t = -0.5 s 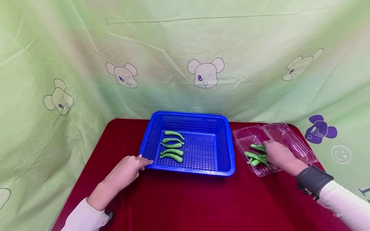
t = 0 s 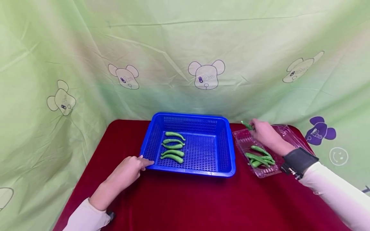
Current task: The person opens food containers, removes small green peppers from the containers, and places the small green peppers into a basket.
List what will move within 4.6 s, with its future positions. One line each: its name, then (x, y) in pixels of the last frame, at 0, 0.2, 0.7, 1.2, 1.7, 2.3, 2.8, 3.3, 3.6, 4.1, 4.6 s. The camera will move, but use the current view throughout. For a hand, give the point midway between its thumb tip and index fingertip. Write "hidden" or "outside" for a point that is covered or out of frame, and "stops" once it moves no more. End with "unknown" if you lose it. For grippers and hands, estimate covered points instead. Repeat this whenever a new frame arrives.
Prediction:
small green pepper: (247, 126) (239, 121) (216, 117) (195, 125) (192, 137) (196, 138) stops
small green pepper: (261, 150) (261, 150) (261, 150) (261, 150) (261, 150) (261, 150) (261, 150) (257, 148) (257, 150) (254, 128) (247, 112)
right hand: (256, 129) (245, 123) (220, 116) (205, 126) (201, 135) (215, 124) (259, 132) (265, 151) (264, 152) (260, 131) (252, 111)

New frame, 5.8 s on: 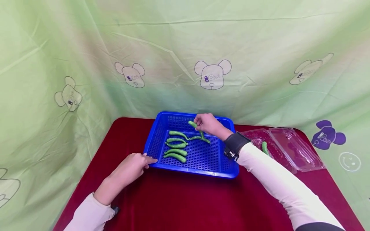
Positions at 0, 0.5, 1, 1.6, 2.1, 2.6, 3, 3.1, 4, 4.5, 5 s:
small green pepper: (198, 128) (195, 144) (199, 142) stops
small green pepper: (259, 155) (259, 155) (259, 155) (259, 155) (255, 152) (251, 148) (249, 126) (246, 122) (199, 116) (196, 146) (198, 146)
right hand: (199, 128) (201, 142) (207, 134) (257, 139) (255, 147) (256, 145) (253, 130) (249, 126) (203, 120) (204, 149) (205, 146)

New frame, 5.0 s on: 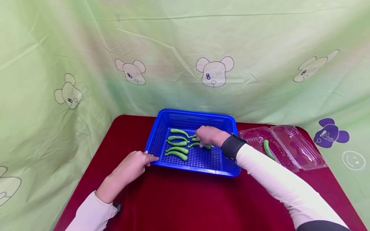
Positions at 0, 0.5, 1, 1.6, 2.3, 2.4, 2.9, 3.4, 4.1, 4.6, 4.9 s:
small green pepper: (268, 149) (268, 149) (269, 152) (263, 148) (244, 118) (239, 115) (211, 119) (207, 144) (200, 148) stops
right hand: (206, 145) (252, 130) (272, 145) (270, 144) (248, 120) (244, 117) (214, 119) (206, 141) (208, 147) (253, 132) (266, 159)

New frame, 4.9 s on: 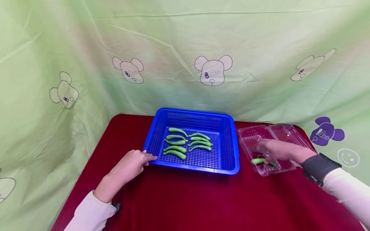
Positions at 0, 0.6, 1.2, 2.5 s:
small green pepper: (262, 160) (260, 157) (253, 128) hidden
right hand: (264, 158) (262, 160) (255, 127) unknown

